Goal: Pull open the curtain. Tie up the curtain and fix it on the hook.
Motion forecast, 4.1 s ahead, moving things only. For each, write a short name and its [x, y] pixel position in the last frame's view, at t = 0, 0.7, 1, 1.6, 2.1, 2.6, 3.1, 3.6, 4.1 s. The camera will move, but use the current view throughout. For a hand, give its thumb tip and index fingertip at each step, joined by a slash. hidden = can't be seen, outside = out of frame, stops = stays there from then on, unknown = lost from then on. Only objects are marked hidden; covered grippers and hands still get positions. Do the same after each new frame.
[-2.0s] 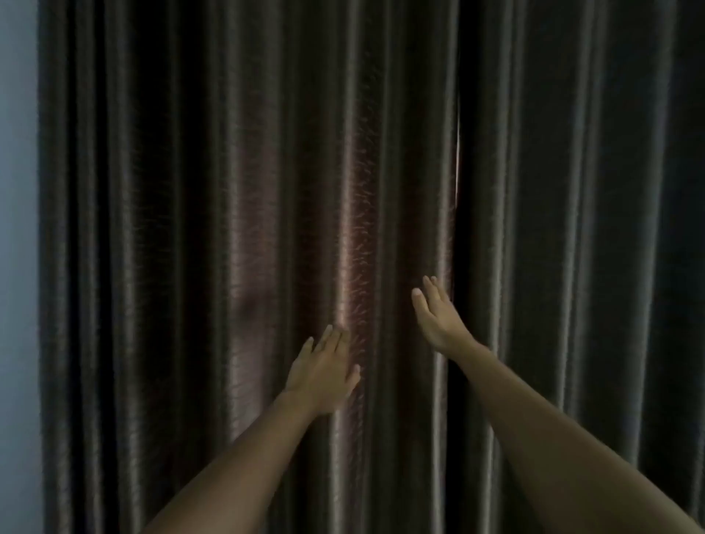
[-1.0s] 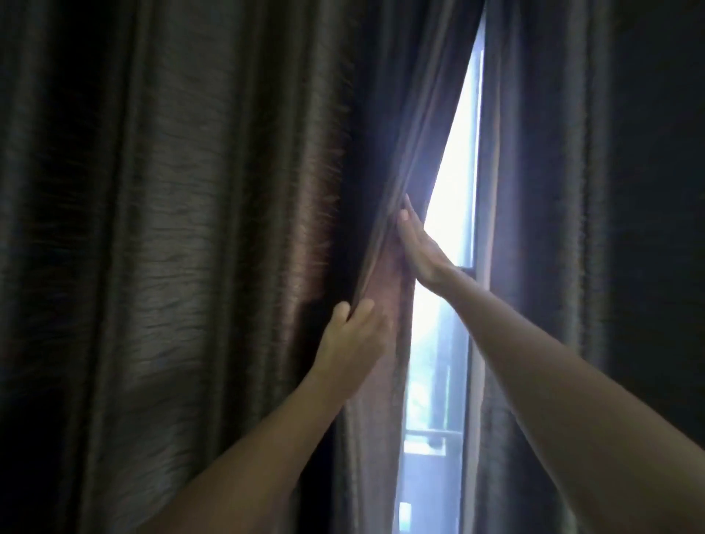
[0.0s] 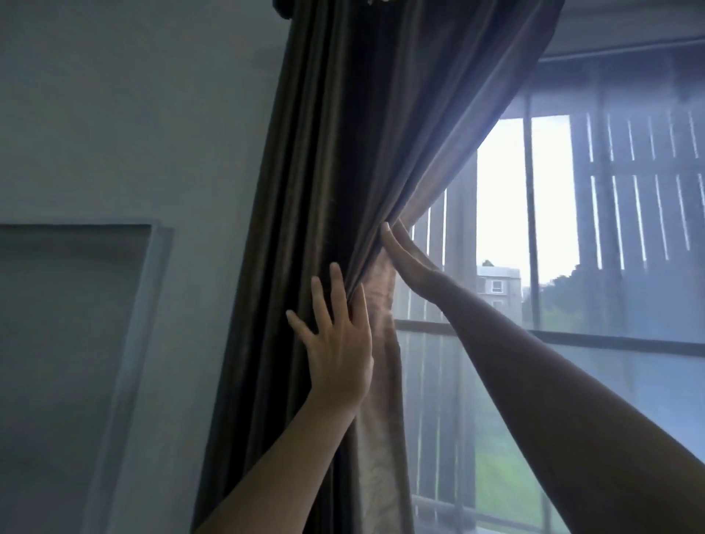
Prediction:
brown curtain panel: [331, 253] [289, 247] [286, 272] [351, 292] [509, 357] hidden hidden hidden hidden
left hand: [355, 356]/[349, 293] [254, 351]/[250, 336] [256, 364]/[244, 343] [391, 323]/[332, 272] outside outside outside outside outside
right hand: [380, 218]/[374, 199] [244, 217]/[269, 210] [269, 236]/[288, 229] [453, 250]/[439, 251] outside outside outside outside unknown

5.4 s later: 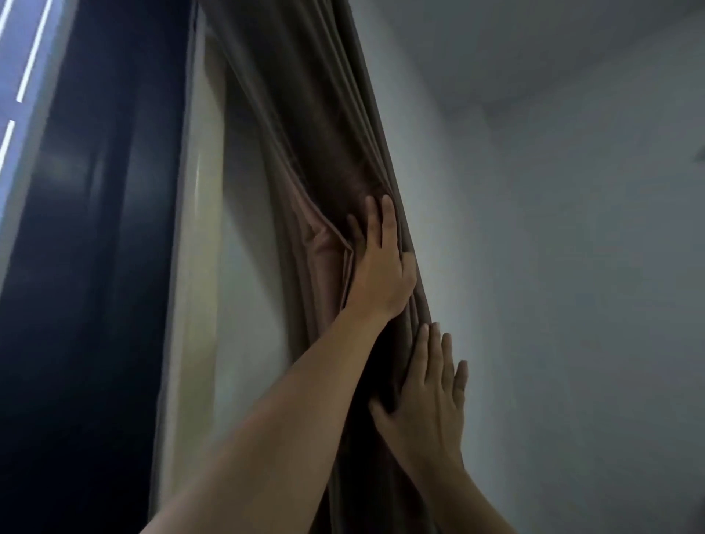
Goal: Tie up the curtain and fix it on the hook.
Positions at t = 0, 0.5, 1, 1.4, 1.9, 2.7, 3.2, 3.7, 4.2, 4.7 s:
brown curtain panel: [352, 242] [401, 255] [413, 281] [406, 443] outside outside outside outside outside outside
left hand: [403, 252]/[382, 200] [417, 256]/[387, 200] [363, 292]/[315, 197] outside/[180, 427] outside outside outside outside outside unknown
right hand: [373, 398]/[430, 329] [390, 418]/[449, 331] [459, 492]/[371, 378] outside/[338, 419] outside outside outside outside outside unknown

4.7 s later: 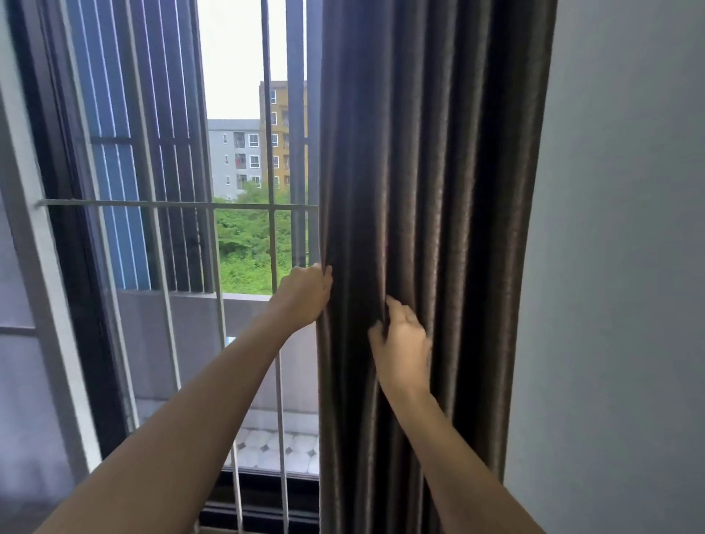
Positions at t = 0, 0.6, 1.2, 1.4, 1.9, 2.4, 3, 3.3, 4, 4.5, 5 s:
brown curtain panel: [419, 264] [423, 270] [423, 260] [421, 272] [425, 264] [433, 248] [432, 260] [433, 256] [432, 259] [431, 258] [426, 281]
left hand: [330, 263]/[321, 292] [355, 264]/[349, 310] [351, 266]/[343, 284] [348, 264]/[345, 288] [353, 261]/[359, 275] [385, 272]/[377, 283] [365, 271]/[361, 271] [372, 269]/[367, 269] [373, 282]/[367, 291] [395, 284]/[395, 287] [378, 288]/[382, 270]
right hand: [377, 321]/[384, 292] [338, 358]/[343, 326] [352, 345]/[362, 330] [384, 268]/[411, 232] [357, 360]/[359, 324] [335, 363]/[346, 341] [394, 321]/[403, 280] [373, 357]/[366, 322] [412, 315]/[428, 271] [370, 376]/[366, 325] [456, 275]/[524, 229]

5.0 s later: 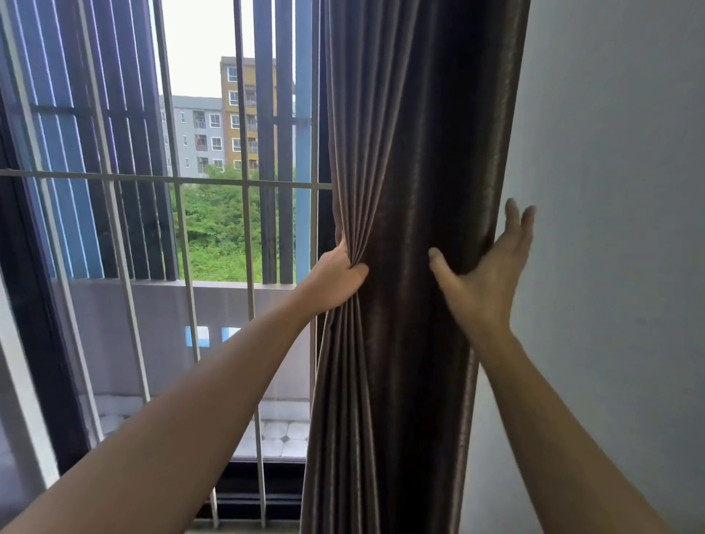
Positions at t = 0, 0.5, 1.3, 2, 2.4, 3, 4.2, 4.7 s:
brown curtain panel: [408, 259] [385, 252] [399, 237] [406, 233] [396, 231] [379, 238] [408, 240] [461, 260]
left hand: [361, 266]/[363, 248] [376, 266]/[380, 259] [380, 286]/[392, 280] [382, 287]/[389, 269] [375, 268]/[377, 256] [355, 263]/[348, 271] [408, 277]/[411, 268] [402, 322]/[397, 327]
right hand: [439, 251]/[504, 206] [384, 337]/[368, 309] [434, 244]/[424, 242] [451, 230]/[424, 235] [434, 228]/[411, 243] [403, 269]/[379, 271] [363, 325]/[388, 297] [434, 333]/[442, 312]

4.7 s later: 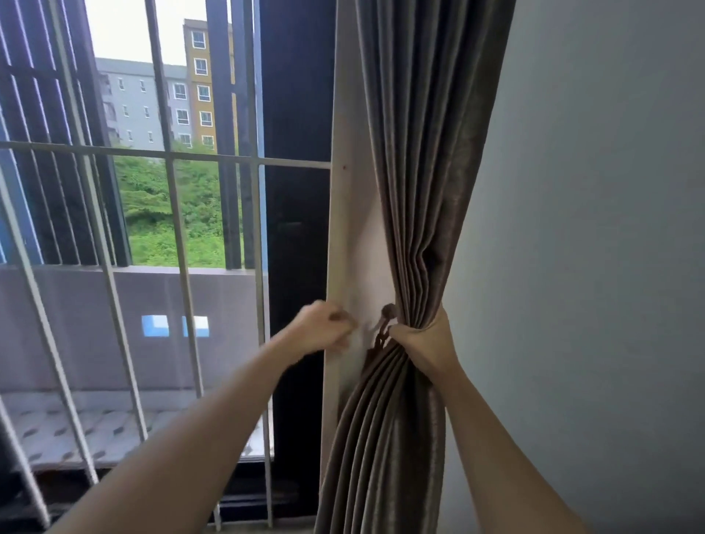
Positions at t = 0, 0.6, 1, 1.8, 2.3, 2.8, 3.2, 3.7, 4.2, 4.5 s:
brown curtain panel: [421, 248] [443, 255] [411, 250] [344, 249] [356, 226] [359, 219] [359, 216] [360, 215] [356, 249] [364, 251]
brown fabric tieback: [368, 361] [369, 405] [274, 356] [309, 445] [359, 391] [411, 421] [403, 396] [394, 382] [399, 384] [411, 366]
left hand: [356, 317]/[352, 322] [380, 356]/[381, 362] [316, 335]/[287, 340] [337, 362]/[311, 381] [396, 359]/[395, 384] [419, 346]/[413, 355] [383, 353]/[387, 335] [378, 326]/[319, 319] [374, 324]/[314, 317] [381, 334]/[328, 315]
right hand: [388, 330]/[400, 305] [420, 322]/[426, 303] [386, 328]/[391, 310] [316, 282]/[357, 247] [320, 238]/[355, 227] [331, 228]/[358, 233] [329, 223]/[355, 230] [329, 225]/[352, 232] [390, 356]/[384, 322] [400, 316]/[394, 311]

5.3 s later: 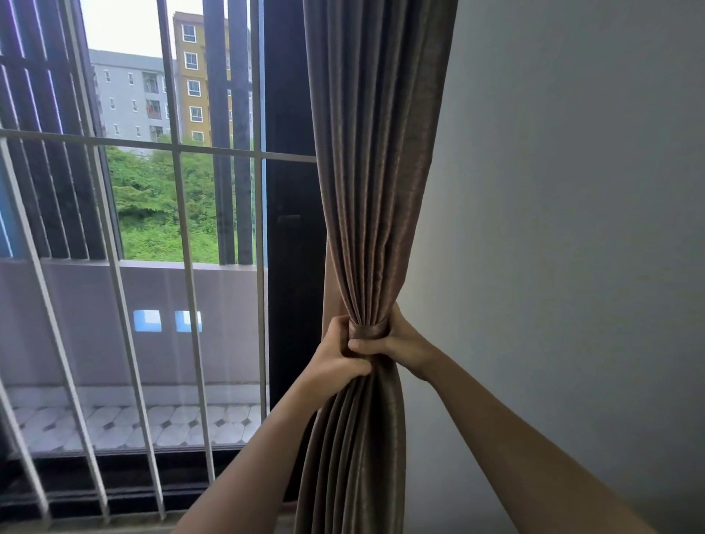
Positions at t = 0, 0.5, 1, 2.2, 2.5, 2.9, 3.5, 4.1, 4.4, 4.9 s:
brown curtain panel: [369, 248] [378, 241] [378, 245] [367, 253] [366, 251] [363, 246] [350, 247] [346, 248] [339, 245] [337, 251]
brown fabric tieback: [368, 335] [371, 341] [365, 339] [354, 348] [376, 353] [379, 344] [364, 333] [357, 332] stops
left hand: [366, 364]/[364, 323] [365, 323]/[364, 296] [347, 330]/[337, 331] [343, 320]/[333, 341] [362, 332]/[365, 330] [372, 314]/[349, 319] [375, 322]/[343, 304] [362, 309]/[342, 306] [355, 309]/[337, 306] [352, 310]/[335, 307]
right hand: [350, 348]/[362, 298] [356, 340]/[361, 305] [356, 339]/[361, 309] [365, 332]/[372, 313] [381, 352]/[364, 331] [383, 330]/[370, 324] [374, 322]/[367, 325] [369, 318]/[381, 348] [413, 322]/[401, 321] [398, 320]/[392, 321]

